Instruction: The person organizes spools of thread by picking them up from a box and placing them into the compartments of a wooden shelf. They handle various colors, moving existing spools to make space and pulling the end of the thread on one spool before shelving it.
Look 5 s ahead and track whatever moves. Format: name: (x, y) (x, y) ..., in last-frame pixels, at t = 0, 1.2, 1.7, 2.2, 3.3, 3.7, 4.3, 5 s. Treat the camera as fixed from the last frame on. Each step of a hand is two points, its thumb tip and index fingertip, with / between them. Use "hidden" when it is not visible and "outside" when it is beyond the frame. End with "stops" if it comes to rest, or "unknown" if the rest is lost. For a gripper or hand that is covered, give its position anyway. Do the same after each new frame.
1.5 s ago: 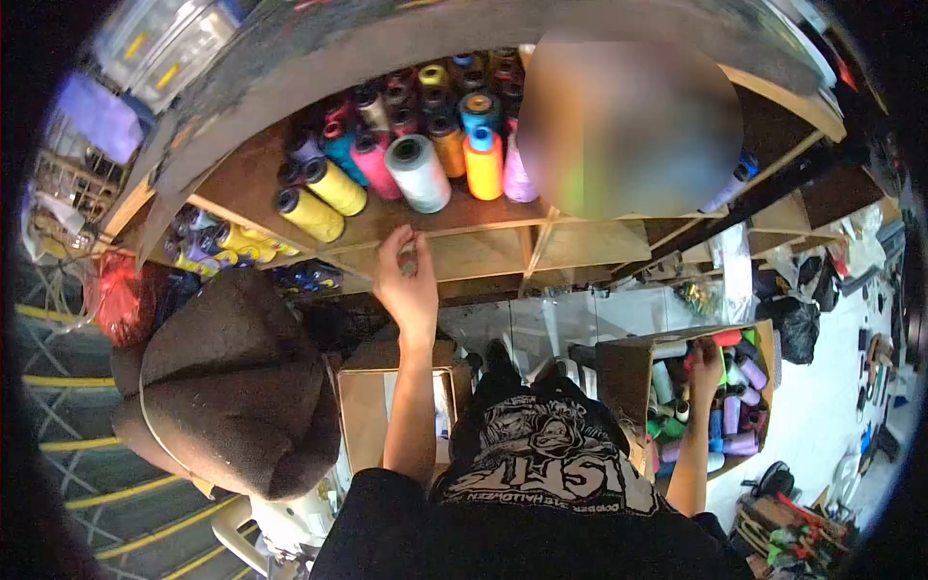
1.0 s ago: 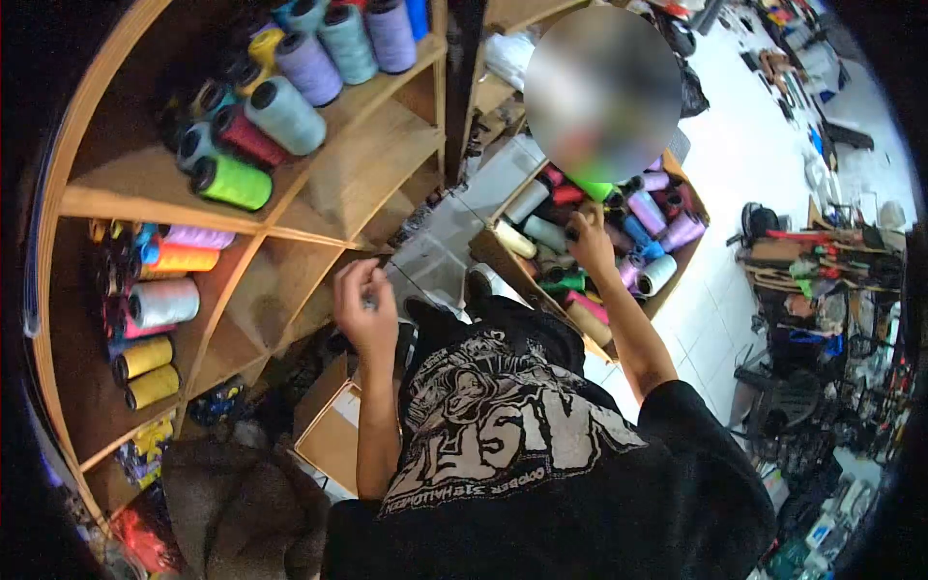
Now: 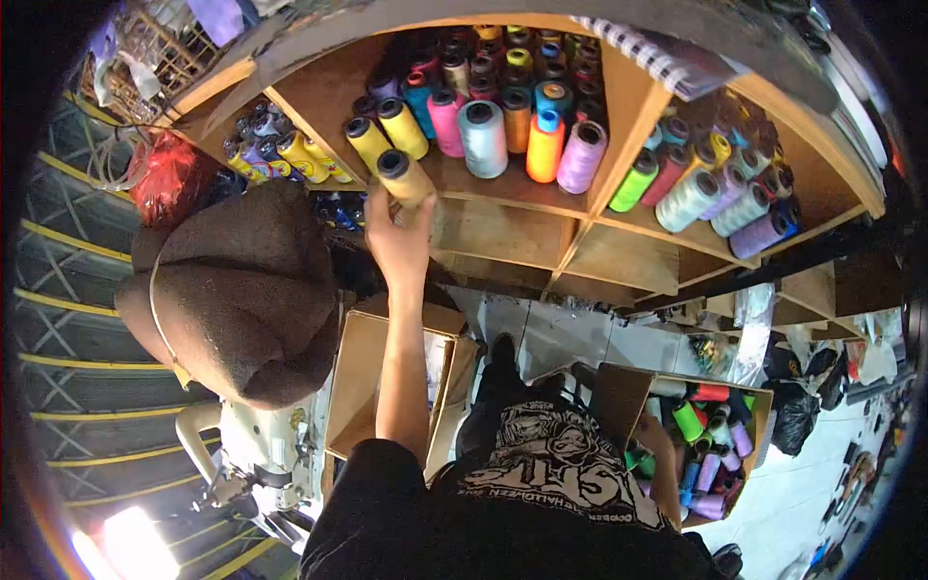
tan thread spool: (405, 177) (422, 141) stops
off-white thread spool: hidden hidden hidden (664, 454) (628, 280) (465, 53) (464, 68) (469, 86)
left hand: (429, 202)/(397, 182) (436, 168)/(402, 152) (517, 256)/(529, 243) (627, 323)/(638, 319) (530, 270)/(539, 258) (423, 245)/(425, 233) (420, 237)/(414, 221) (427, 186)/(407, 166)
right hand: (632, 426)/(627, 421) (448, 125)/(445, 89) (704, 354)/(703, 337) (663, 460)/(673, 457) (660, 321)/(682, 270) (454, 37)/(478, 16) (443, 72)/(433, 46) (467, 65)/(452, 46)

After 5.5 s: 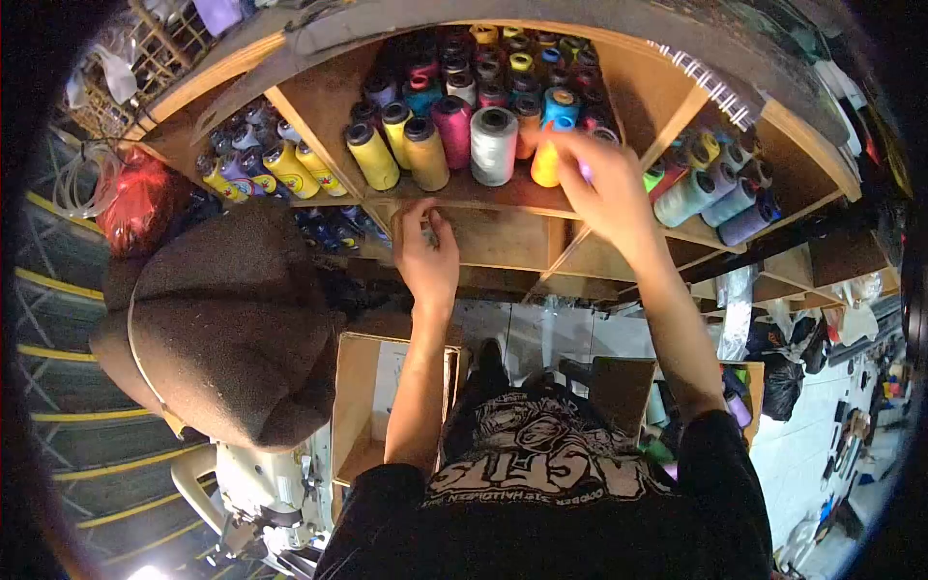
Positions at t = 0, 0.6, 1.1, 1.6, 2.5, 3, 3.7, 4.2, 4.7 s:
green thread spool: hidden hidden hidden (607, 275) (532, 167) stops
cream thread spool: (643, 386) (643, 386) (643, 386) (643, 386) (643, 386) (643, 386) (663, 387) (672, 324) (613, 286)
left hand: (437, 217)/(426, 197) (494, 187)/(474, 172) (454, 201)/(449, 188) (610, 317)/(604, 265) (552, 215)/(510, 207) (644, 326)/(649, 298) (618, 343)/(622, 312) (665, 353)/(664, 310) (621, 312)/(603, 275)
right hand: (557, 161)/(533, 135) (661, 435)/(664, 432) (655, 444)/(662, 434) (647, 297)/(652, 246) (680, 426)/(685, 419) (667, 439)/(670, 433) (663, 400)/(672, 393) (692, 332)/(690, 300) (699, 317)/(681, 314)

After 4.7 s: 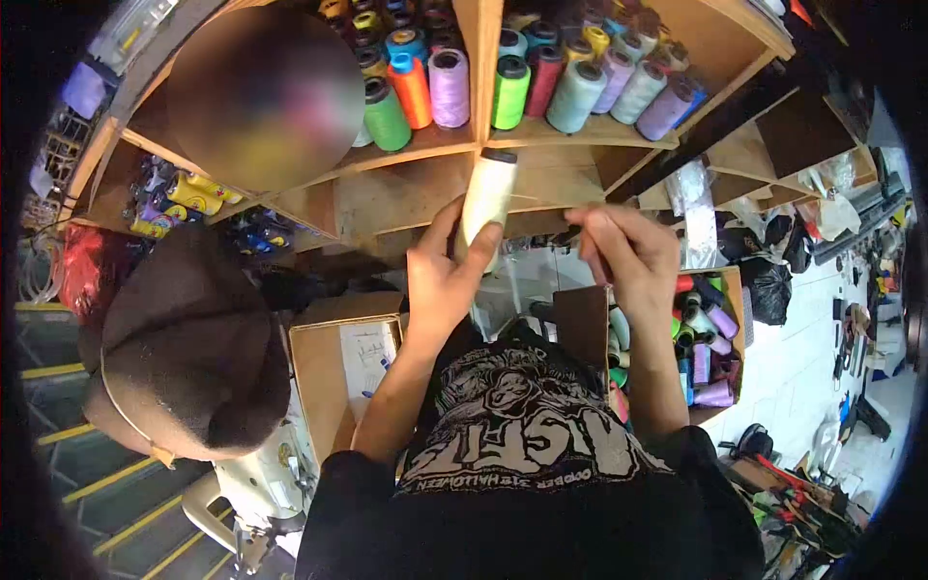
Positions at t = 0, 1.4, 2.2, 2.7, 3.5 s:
cream thread spool: (486, 206) (376, 210) (315, 136) (309, 132) hidden
left hand: (500, 231)/(476, 197) (395, 237)/(342, 199) (339, 170)/(310, 164) (337, 164)/(307, 155) (419, 263)/(419, 243)
right hand: (590, 213)/(570, 216) (398, 201)/(386, 188) (299, 151)/(311, 105) (313, 149)/(301, 110) (636, 291)/(637, 280)

